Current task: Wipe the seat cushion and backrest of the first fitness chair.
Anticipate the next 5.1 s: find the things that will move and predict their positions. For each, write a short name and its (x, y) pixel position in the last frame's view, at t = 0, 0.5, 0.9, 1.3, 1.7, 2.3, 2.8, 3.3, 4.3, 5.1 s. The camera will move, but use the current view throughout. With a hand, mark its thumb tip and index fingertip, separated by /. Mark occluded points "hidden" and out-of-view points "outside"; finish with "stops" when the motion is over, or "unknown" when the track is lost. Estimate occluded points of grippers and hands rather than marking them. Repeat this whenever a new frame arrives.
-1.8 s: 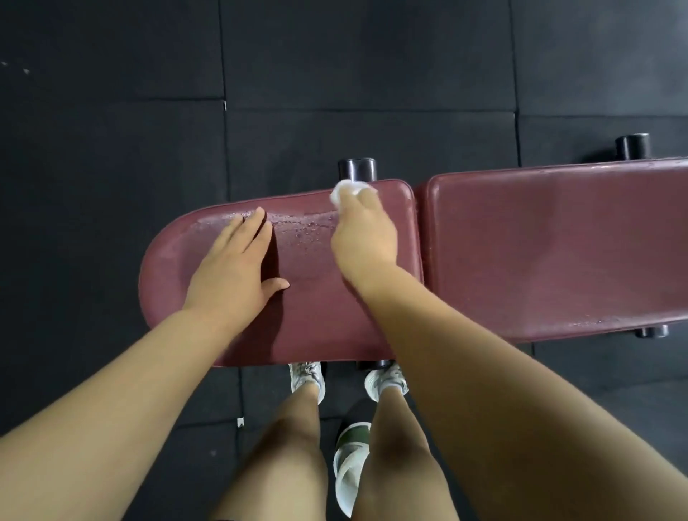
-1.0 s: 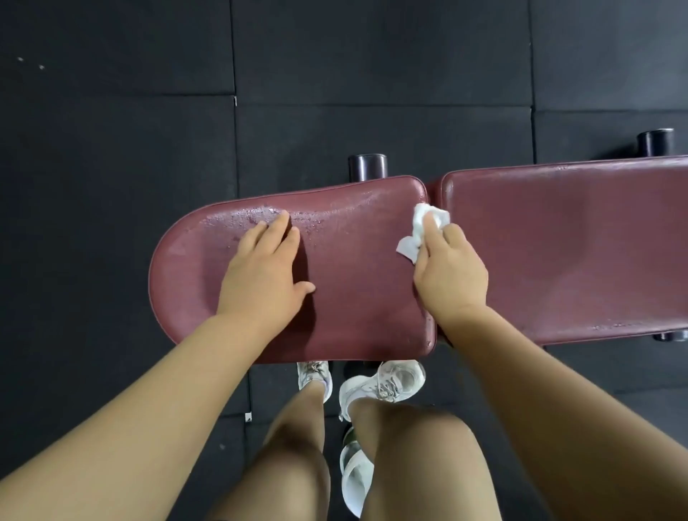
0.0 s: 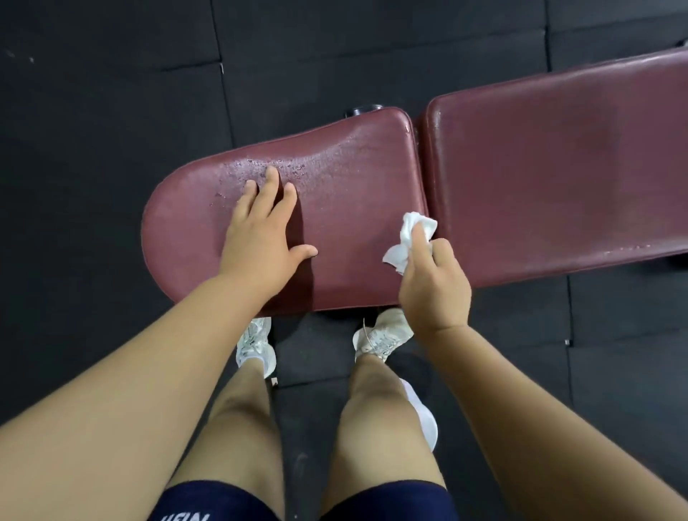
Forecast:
white wet wipe: (411, 236) (406, 277) (359, 283) (208, 278) (292, 213) (183, 214) (164, 182) (154, 189) (176, 156) (171, 180)
left hand: (316, 242)/(290, 178) (237, 280)/(241, 225) (215, 272)/(233, 227) (160, 268)/(159, 216) (163, 249)/(162, 216) (166, 250)/(142, 208) (139, 272)/(135, 246) (111, 293)/(111, 275) (132, 234)/(133, 228) (145, 232)/(148, 227)
right hand: (424, 265)/(420, 225) (394, 299)/(422, 264) (358, 302)/(366, 268) (215, 319)/(210, 279) (292, 235)/(289, 198) (199, 237)/(185, 210) (174, 202)/(164, 189) (165, 207)/(156, 196) (172, 159)/(183, 159) (160, 163)/(180, 172)

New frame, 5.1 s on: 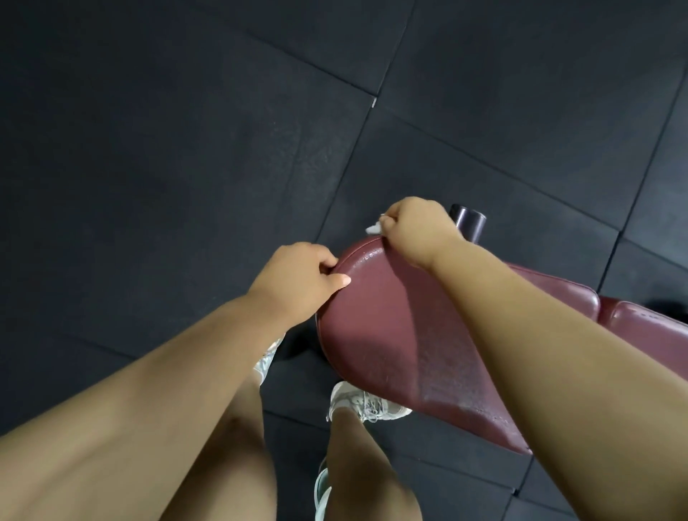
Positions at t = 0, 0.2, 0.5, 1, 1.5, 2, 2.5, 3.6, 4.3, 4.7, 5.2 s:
white wet wipe: (376, 228) (420, 230) (409, 226) (474, 249) (536, 272) (596, 293) hidden hidden hidden hidden hidden
left hand: (349, 273)/(342, 262) (345, 262)/(338, 267) (385, 250)/(378, 232) (447, 277)/(456, 248) (482, 279)/(460, 260) (559, 304)/(550, 272) (585, 290)/(571, 280) (658, 344)/(639, 293) (660, 342)/(640, 292) (687, 343)/(684, 309) outside
right hand: (386, 213)/(385, 223) (429, 220)/(429, 233) (418, 222)/(407, 233) (528, 250)/(523, 259) (575, 267)/(559, 272) (611, 295)/(597, 284) (609, 286)/(599, 296) (683, 330)/(660, 313) outside/(681, 325) outside outside

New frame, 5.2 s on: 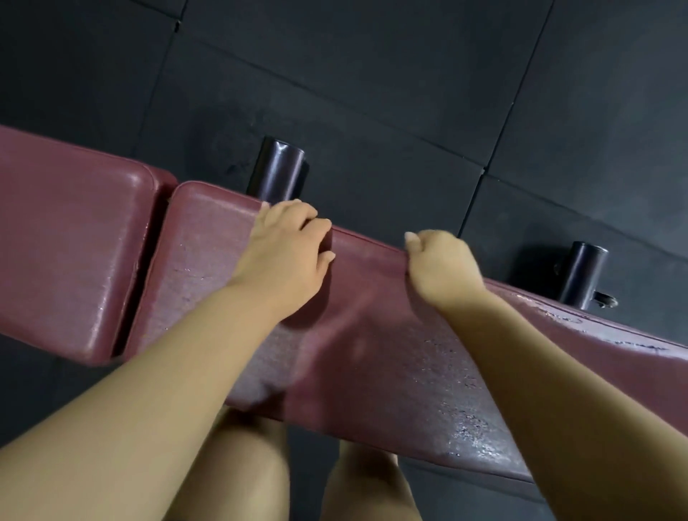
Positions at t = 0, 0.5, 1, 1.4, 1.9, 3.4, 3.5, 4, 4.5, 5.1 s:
white wet wipe: hidden hidden (480, 270) (542, 292) (637, 324) outside outside outside outside outside
left hand: (324, 254)/(317, 226) (396, 275)/(359, 227) (443, 294)/(431, 248) (451, 308)/(449, 280) (516, 293)/(496, 277) outside outside (682, 432)/outside (674, 461)/outside (622, 471)/(657, 447)
right hand: (412, 232)/(413, 256) (591, 304)/(589, 322) (501, 276)/(480, 269) (572, 306)/(549, 295) (655, 338)/(630, 317) outside outside outside outside/(685, 500) outside

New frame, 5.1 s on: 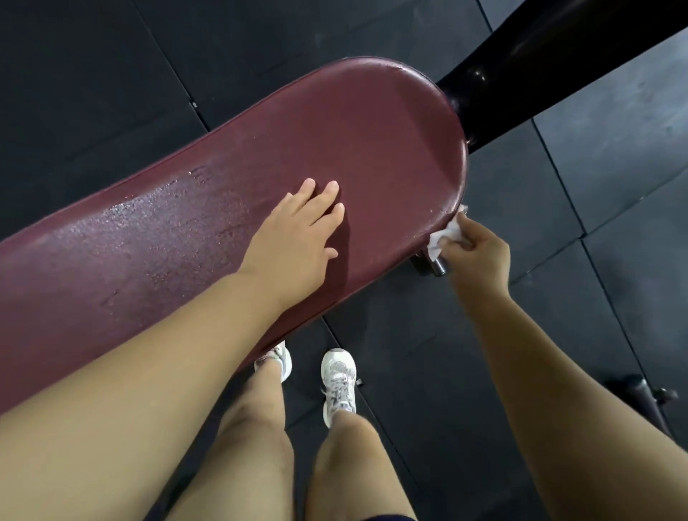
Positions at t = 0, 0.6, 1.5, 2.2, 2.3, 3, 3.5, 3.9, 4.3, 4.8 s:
white wet wipe: (447, 235) (415, 256) (310, 311) (234, 364) (192, 394) (69, 503) outside (56, 497) (121, 457) (42, 512)
left hand: (335, 247)/(341, 198) (275, 341)/(270, 306) (158, 427)/(150, 392) (59, 496)/(53, 455) (58, 496)/(54, 456) outside outside outside outside outside
right hand: (444, 239)/(454, 209) (416, 256)/(410, 251) (303, 321)/(307, 316) (216, 384)/(235, 344) (183, 410)/(191, 366) (69, 500)/(82, 498) outside (57, 502)/(82, 476) (123, 438)/(133, 430) (42, 490)/(38, 492)

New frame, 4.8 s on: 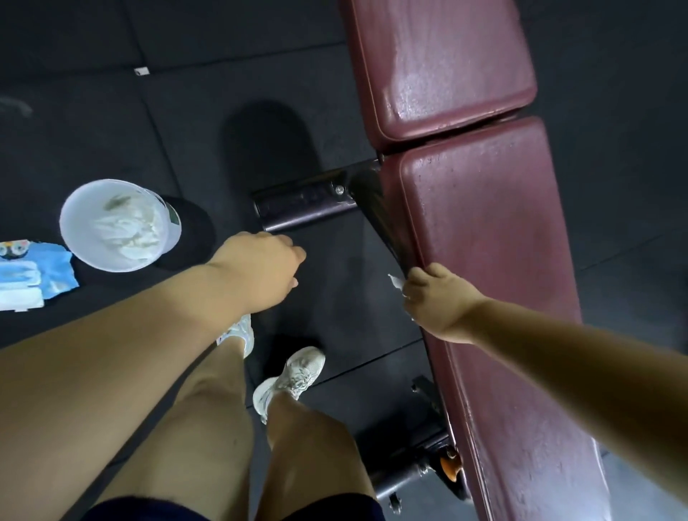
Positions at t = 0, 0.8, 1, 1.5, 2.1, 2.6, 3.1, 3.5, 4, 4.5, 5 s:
white wet wipe: (398, 284) (334, 80) (338, 22) outside outside outside outside outside (560, 132) (579, 436) outside
left hand: (301, 272)/(298, 255) (270, 180)/(264, 169) (273, 141)/(266, 131) (249, 69)/(243, 68) outside outside outside outside (408, 70)/(391, 54) (468, 326)/(452, 279) outside
right hand: (441, 320)/(439, 315) (353, 97)/(348, 104) (361, 30)/(341, 38) outside outside outside outside outside (568, 129)/(550, 137) (619, 464)/(581, 431) outside

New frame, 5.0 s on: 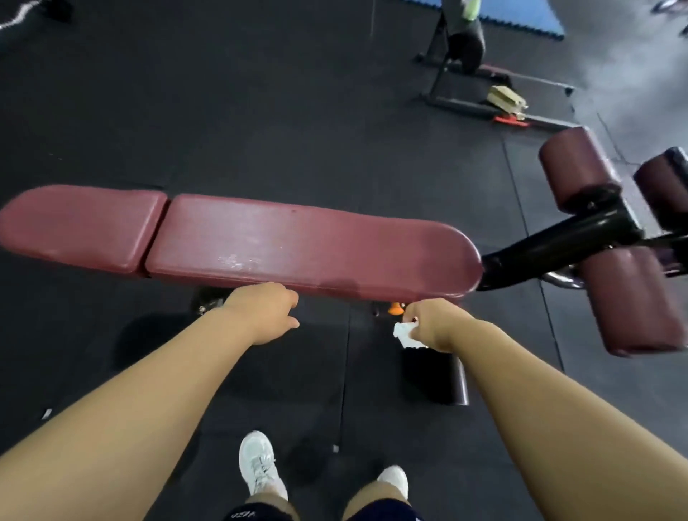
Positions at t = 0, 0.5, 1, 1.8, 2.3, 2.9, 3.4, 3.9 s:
white wet wipe: (409, 334) (655, 413) outside (663, 266) (644, 244) outside (661, 258) (655, 265)
left hand: (295, 316)/(287, 306) (552, 399)/(535, 376) (646, 326)/(628, 311) (638, 280)/(624, 277) (645, 290)/(619, 278) (651, 295)/(628, 273) (659, 293)/(615, 282) (654, 295)/(628, 272)
right hand: (405, 331)/(408, 332) (666, 413)/(649, 406) outside (673, 272)/(659, 264) (652, 242)/(637, 241) outside/(682, 326) (673, 256)/(658, 243) (671, 259)/(650, 251)

